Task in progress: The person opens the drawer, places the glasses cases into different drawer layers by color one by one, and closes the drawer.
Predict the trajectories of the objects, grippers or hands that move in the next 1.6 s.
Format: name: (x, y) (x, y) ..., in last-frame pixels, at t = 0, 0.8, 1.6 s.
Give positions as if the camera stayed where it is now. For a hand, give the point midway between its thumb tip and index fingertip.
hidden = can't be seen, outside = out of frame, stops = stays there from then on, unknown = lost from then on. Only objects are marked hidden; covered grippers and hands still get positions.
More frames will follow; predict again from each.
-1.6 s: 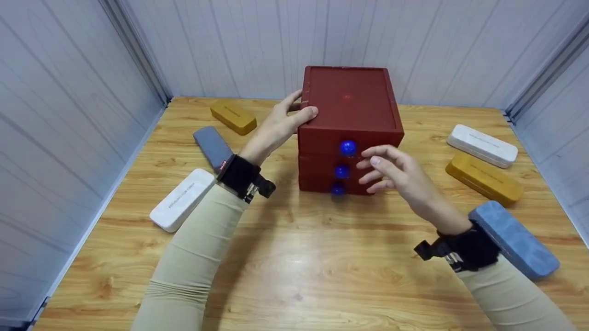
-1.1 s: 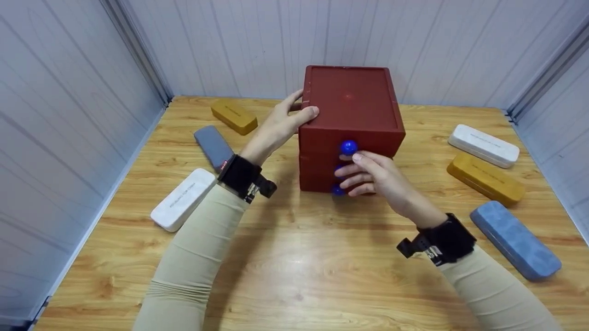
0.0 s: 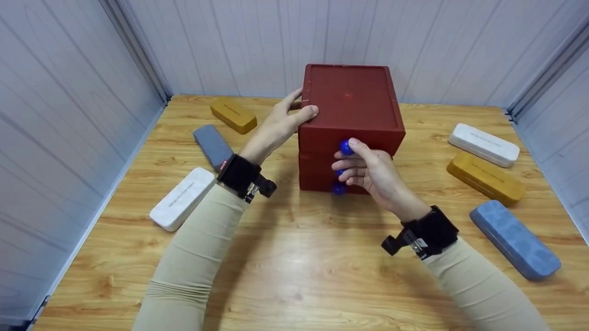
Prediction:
red drawer with blue knob: (350, 143) (350, 151) (352, 158)
right hand: (339, 148) (340, 158) (342, 171)

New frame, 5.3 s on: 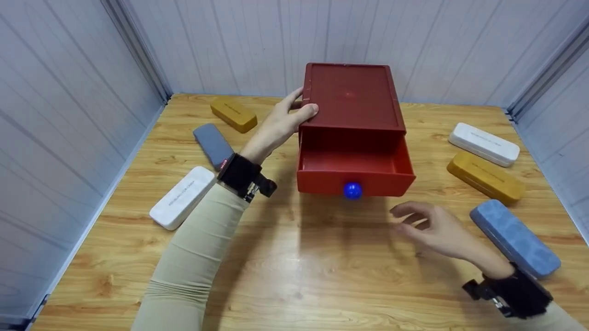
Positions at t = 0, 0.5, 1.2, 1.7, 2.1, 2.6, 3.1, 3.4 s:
blue glasses case: (515, 237) (515, 237) (515, 237) (506, 236) (506, 236) (498, 228) (485, 206) (476, 188)
right hand: (390, 219) (449, 199) (490, 220) (501, 228) (502, 227) (497, 221) (481, 202) (472, 182)

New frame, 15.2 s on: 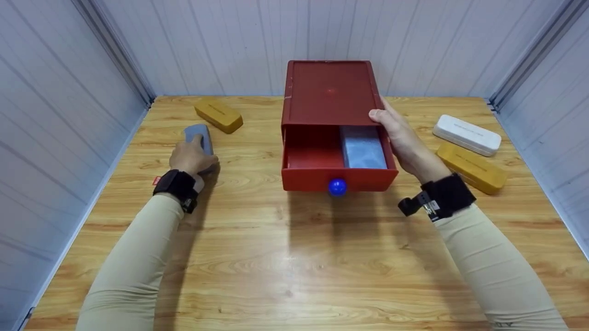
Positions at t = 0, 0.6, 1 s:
blue glasses case: (200, 143) (204, 139) (210, 130)
left hand: (205, 146) (204, 141) (209, 133)

